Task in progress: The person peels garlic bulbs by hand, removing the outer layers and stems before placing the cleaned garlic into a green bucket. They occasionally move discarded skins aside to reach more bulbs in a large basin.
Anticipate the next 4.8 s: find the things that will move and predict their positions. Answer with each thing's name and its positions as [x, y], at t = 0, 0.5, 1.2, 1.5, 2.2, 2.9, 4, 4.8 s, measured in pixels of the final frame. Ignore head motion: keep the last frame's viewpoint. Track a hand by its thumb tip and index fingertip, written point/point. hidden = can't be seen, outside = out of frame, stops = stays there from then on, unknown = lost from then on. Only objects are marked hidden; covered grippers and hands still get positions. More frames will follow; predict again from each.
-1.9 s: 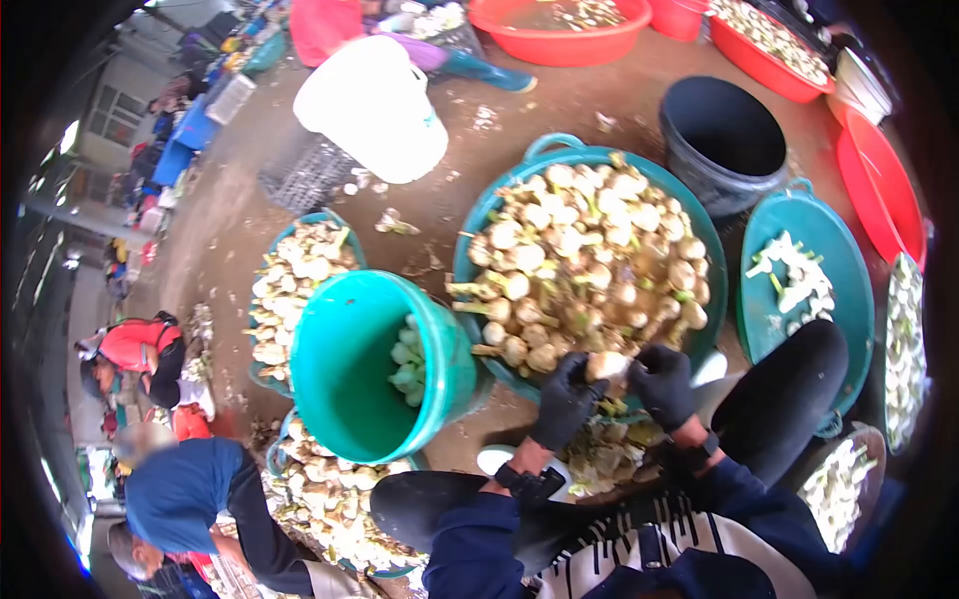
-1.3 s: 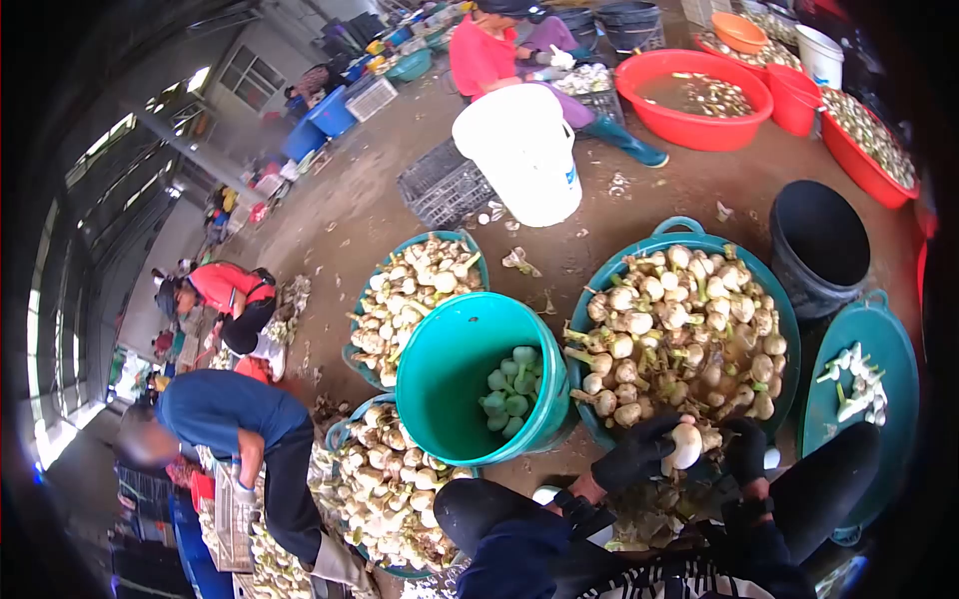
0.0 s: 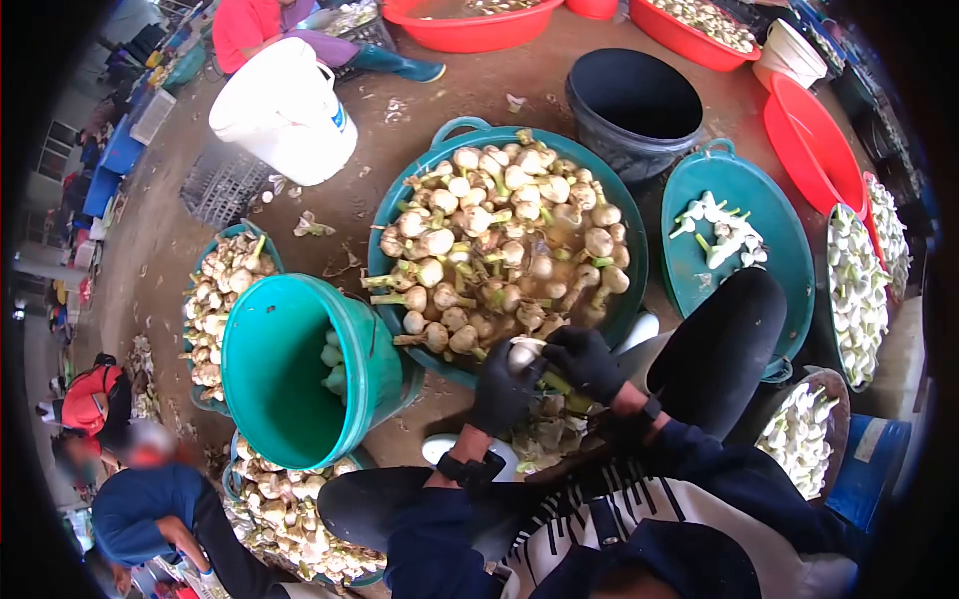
garlic bulb with thick green stem: [523, 356] [474, 350] hidden hidden hidden hidden hidden hidden
garlic bulb with stem: hidden hidden [573, 284] [519, 331] [515, 341] [522, 343] [511, 361] hidden
left hand: [542, 362]/[527, 342] [457, 352]/[466, 322] [501, 338]/[513, 330] [509, 340]/[516, 325] [522, 354]/[500, 331] [510, 353]/[511, 324] [523, 371]/[511, 340] [555, 385]/[552, 361]
right hand: [546, 350]/[548, 349] [588, 336]/[588, 336] [568, 326]/[573, 328] [548, 349]/[543, 333] [541, 343]/[541, 337] [570, 334]/[566, 311] [569, 367]/[571, 356] [599, 284]/[606, 266]

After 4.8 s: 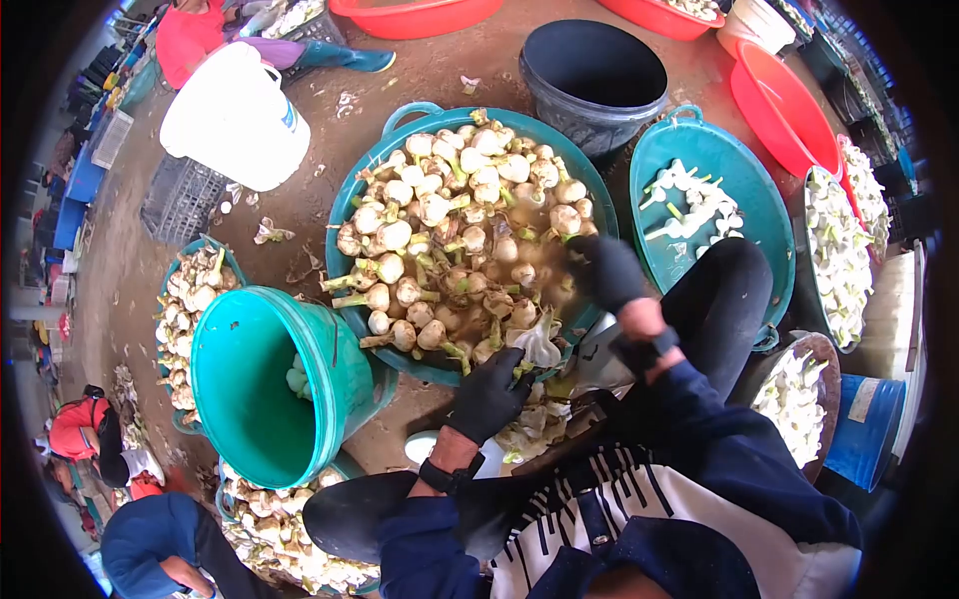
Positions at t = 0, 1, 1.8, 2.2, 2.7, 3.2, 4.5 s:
small garlic bulb with stem: hidden [479, 336] [498, 353] [501, 348] [500, 355] [493, 347] [500, 335]
left hand: [529, 376]/[522, 351] [490, 343]/[474, 328] [496, 362]/[491, 333] [513, 359]/[499, 327] [503, 369]/[502, 333] [502, 353]/[498, 328] [496, 346]/[494, 322]
right hand: [565, 266]/[571, 245] [502, 347]/[502, 331] [551, 313]/[551, 303] [521, 354]/[515, 341] [511, 356]/[510, 365] [518, 357]/[513, 345] [516, 307]/[513, 302]

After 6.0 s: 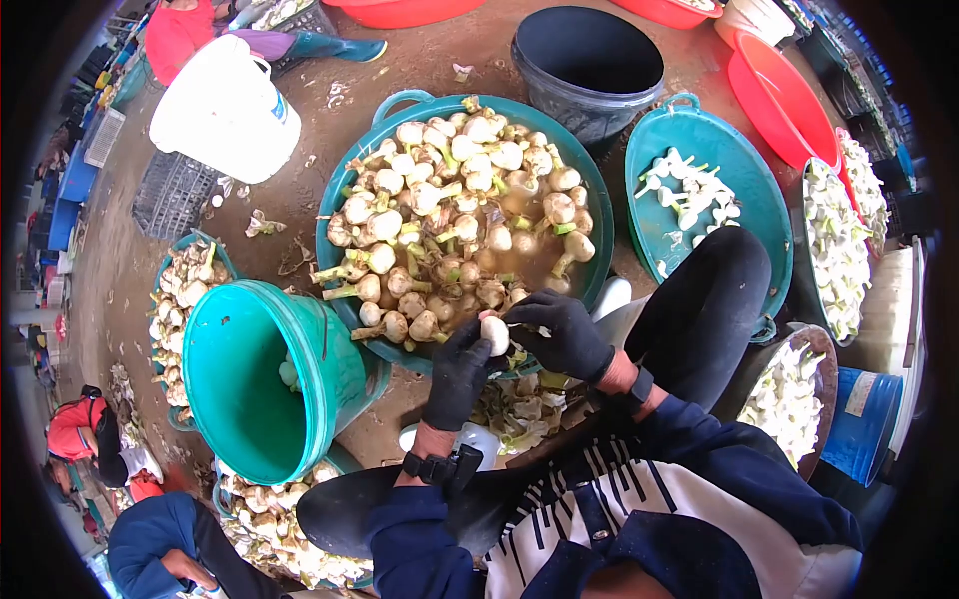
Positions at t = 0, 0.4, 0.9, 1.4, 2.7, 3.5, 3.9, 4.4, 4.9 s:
garlic bulb with stem: hidden hidden hidden hidden [515, 262] [467, 320] [470, 323] [479, 328] [490, 335]
left hand: [489, 342]/[488, 314] [513, 358]/[509, 333] [505, 351]/[498, 328] [478, 337]/[485, 324] [486, 332]/[502, 323] [473, 331]/[450, 316] [477, 336]/[455, 320] [481, 342]/[463, 325] [481, 343]/[478, 316]
right hand: [519, 339]/[508, 322] [519, 345]/[519, 338] [511, 338]/[513, 333] [515, 353]/[515, 330] [542, 270]/[546, 263] [495, 325]/[498, 317] [499, 331]/[502, 322] [507, 330]/[507, 324] [555, 299]/[544, 283]

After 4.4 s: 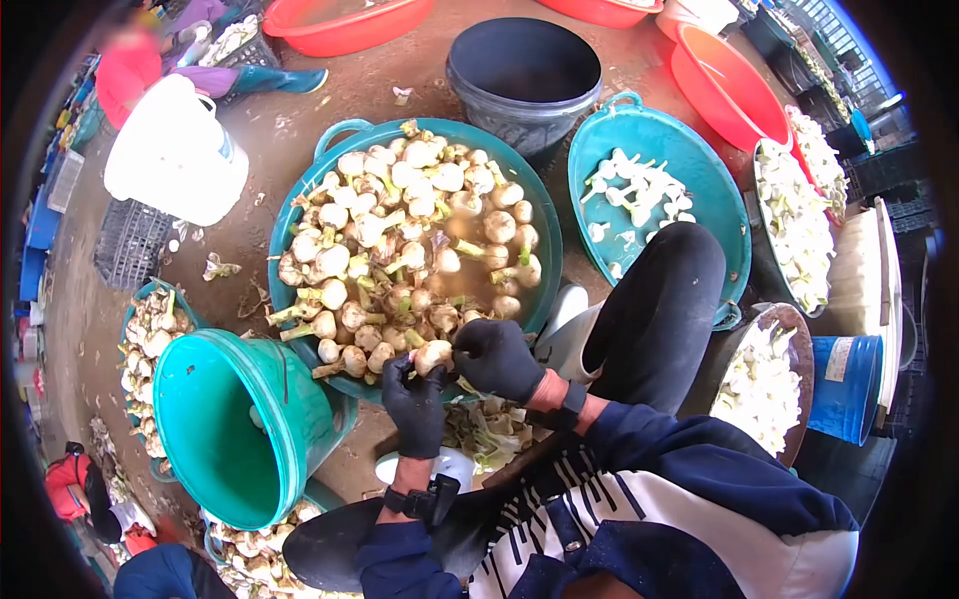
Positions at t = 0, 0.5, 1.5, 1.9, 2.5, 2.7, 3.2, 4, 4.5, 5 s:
garlic bulb with stem: [432, 356] [442, 363] [458, 373] [456, 372] [438, 382] [447, 375] [531, 87] hidden hidden hidden
large garlic bulb with stem: hidden hidden [463, 204] [463, 204] [463, 204] [463, 204] [463, 204] [426, 349] [416, 347] [425, 351]
left hand: [437, 369]/[416, 355] [433, 373]/[429, 345] [475, 392]/[459, 349] [465, 381]/[453, 353] [432, 365]/[443, 358] [426, 367]/[447, 360] [535, 436]/[529, 419] [423, 362]/[415, 340] [432, 358]/[400, 346] [446, 362]/[409, 344]
right hand: [459, 356]/[459, 350] [505, 318]/[493, 304] [473, 358]/[471, 352] [469, 357]/[475, 353] [454, 395]/[440, 358] [460, 360]/[454, 350] [483, 217]/[485, 193] [445, 323]/[443, 300] [441, 350]/[443, 337] [453, 346]/[458, 343]

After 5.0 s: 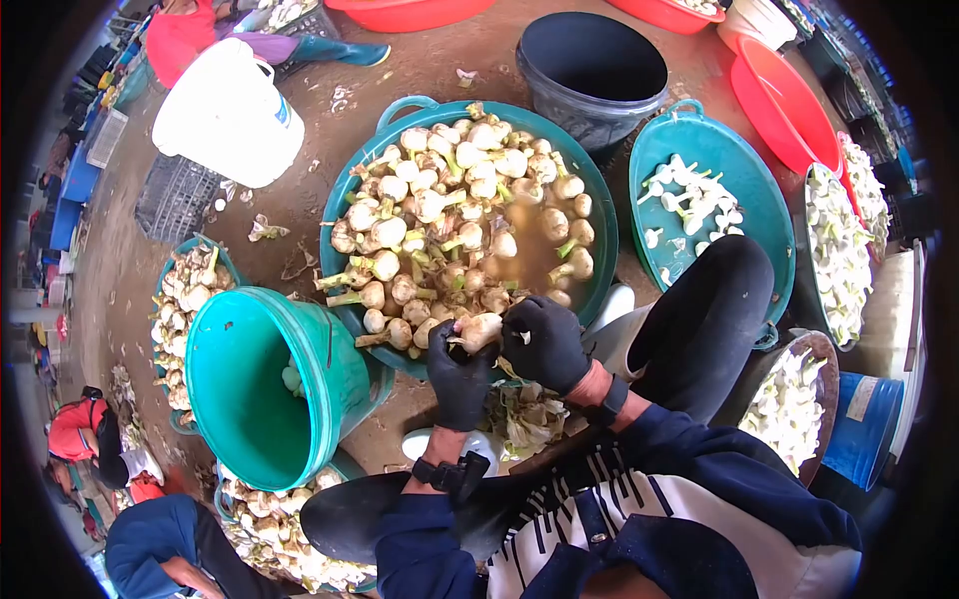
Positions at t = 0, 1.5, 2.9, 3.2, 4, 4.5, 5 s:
large garlic bulb with stem: [478, 331] [506, 346] [430, 335] [254, 350] hidden hidden hidden
large garlic bulb with stem: [578, 264] [578, 264] [578, 264] [578, 264] [500, 321] [472, 324] [483, 335]
left hand: [497, 344]/[463, 322] [520, 367]/[509, 337] [436, 336]/[417, 313] [237, 387]/[271, 309] [482, 335]/[484, 306] [478, 335]/[457, 316] [488, 348]/[467, 322]
right hand: [508, 328]/[513, 326] [523, 341]/[525, 335] [482, 352]/[480, 344] [518, 392]/[510, 374] [534, 281]/[527, 276] [499, 326]/[502, 315] [518, 320]/[520, 317]

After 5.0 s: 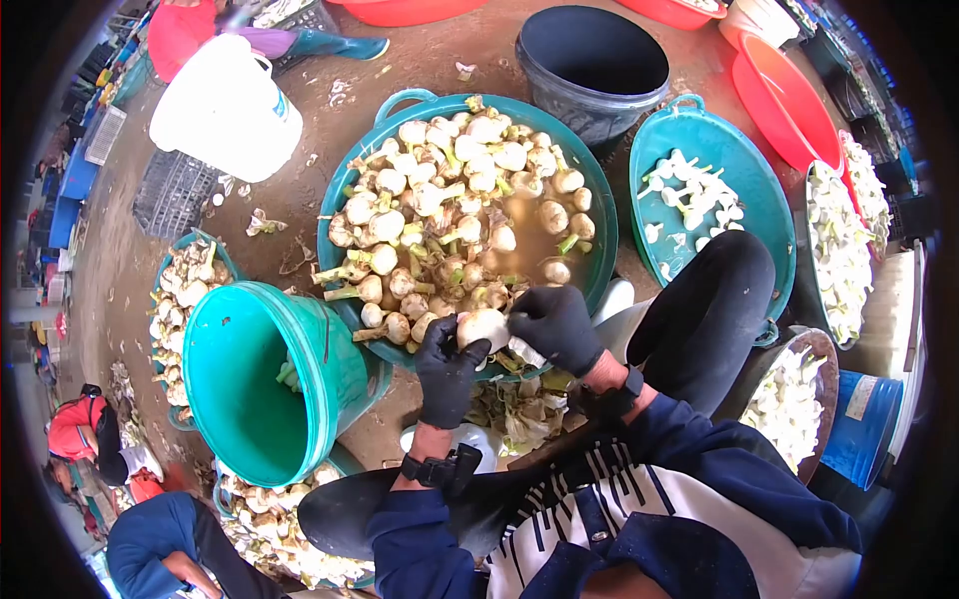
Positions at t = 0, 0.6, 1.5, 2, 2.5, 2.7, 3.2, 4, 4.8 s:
large garlic bulb with stem: [481, 329] [480, 327] [492, 342] [495, 338] [511, 353] [505, 343] [501, 340] [479, 337] [619, 77]
left hand: [486, 342]/[465, 316] [489, 341]/[465, 314] [482, 351]/[475, 316] [498, 350]/[482, 311] [512, 374]/[502, 325] [514, 368]/[492, 316] [513, 357]/[474, 309] [506, 348]/[467, 312] [522, 357]/[514, 334]
right hand: [517, 314]/[518, 312] [514, 327]/[511, 312] [550, 305]/[540, 287] [521, 339]/[515, 322] [526, 333]/[527, 324] [524, 329]/[525, 323] [527, 318]/[532, 323] [532, 372]/[526, 339] [524, 196]/[524, 175]

